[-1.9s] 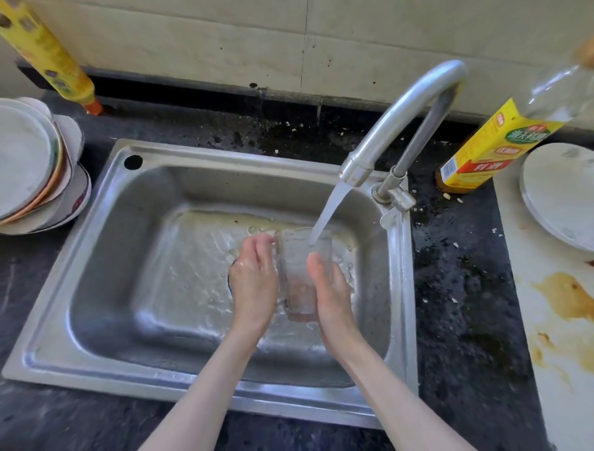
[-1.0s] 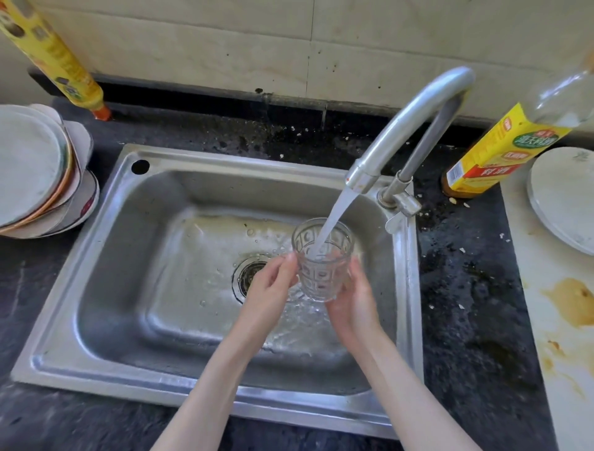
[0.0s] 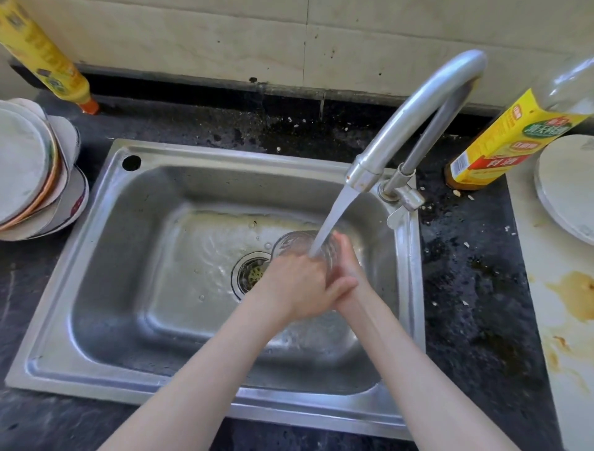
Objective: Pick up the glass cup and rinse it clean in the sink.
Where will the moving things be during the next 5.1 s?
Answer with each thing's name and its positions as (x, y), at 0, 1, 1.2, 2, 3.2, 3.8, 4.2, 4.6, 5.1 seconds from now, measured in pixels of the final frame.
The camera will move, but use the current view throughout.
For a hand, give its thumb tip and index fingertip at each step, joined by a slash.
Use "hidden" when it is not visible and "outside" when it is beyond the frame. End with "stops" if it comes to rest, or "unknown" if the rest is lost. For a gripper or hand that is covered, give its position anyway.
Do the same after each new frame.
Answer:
clear glass mug with handle: (306, 259) (318, 249) (316, 252) (314, 262) (330, 268) (314, 260) (320, 247) (324, 247) (325, 263)
left hand: (353, 270)/(323, 260) (337, 255)/(336, 252) (334, 275)/(341, 262) (327, 239)/(342, 243) (338, 289)/(358, 259) (310, 236)/(336, 237) (335, 257)/(344, 243) (332, 258)/(338, 241) (317, 246)/(341, 241)
right hand: (330, 229)/(315, 247) (362, 222)/(307, 235) (355, 225)/(320, 238) (338, 239)/(309, 242) (357, 245)/(324, 254) (320, 238)/(308, 239) (346, 227)/(322, 234) (370, 217)/(320, 230) (352, 245)/(323, 238)

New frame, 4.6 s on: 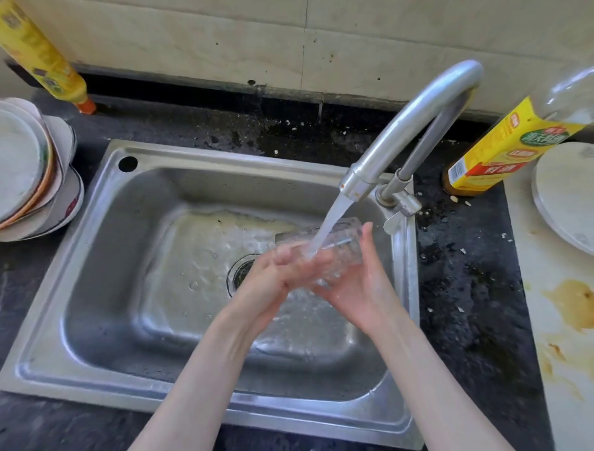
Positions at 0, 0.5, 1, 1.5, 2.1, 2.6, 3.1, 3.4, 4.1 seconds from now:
clear glass mug with handle: (320, 252) (320, 269) (314, 275) (329, 265) (343, 278) (324, 264) (318, 255) (339, 251) (343, 256)
left hand: (327, 264)/(334, 247) (312, 252)/(337, 247) (326, 256)/(346, 254) (306, 247)/(335, 256) (326, 257)/(354, 258) (332, 285)/(341, 274) (326, 289)/(331, 286) (341, 283)/(338, 246) (369, 292)/(334, 223)
right hand: (366, 223)/(316, 235) (348, 252)/(319, 243) (335, 247)/(308, 254) (345, 245)/(326, 247) (366, 248)/(340, 247) (347, 240)/(321, 264) (344, 244)/(312, 254) (336, 241)/(316, 245) (382, 237)/(380, 230)

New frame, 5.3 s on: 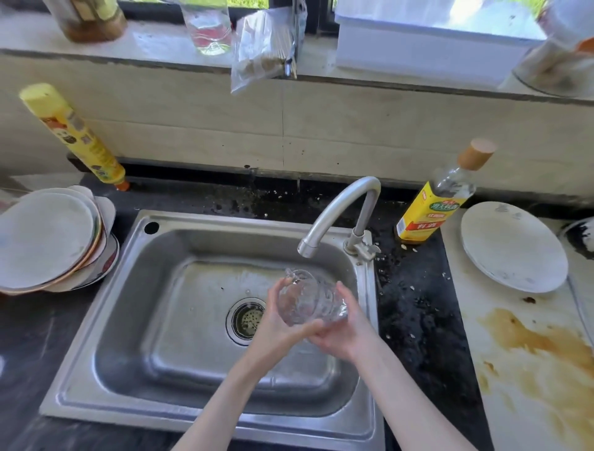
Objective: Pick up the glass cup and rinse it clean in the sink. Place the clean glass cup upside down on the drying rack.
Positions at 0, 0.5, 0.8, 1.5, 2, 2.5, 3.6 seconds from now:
clear glass mug with handle: (311, 300) (302, 325) (280, 332) outside hidden hidden hidden
left hand: (328, 329)/(297, 282) (304, 370)/(280, 309) (288, 380)/(283, 312) outside unknown
right hand: (331, 277)/(305, 305) (282, 327)/(315, 288) (251, 339)/(292, 295) unknown

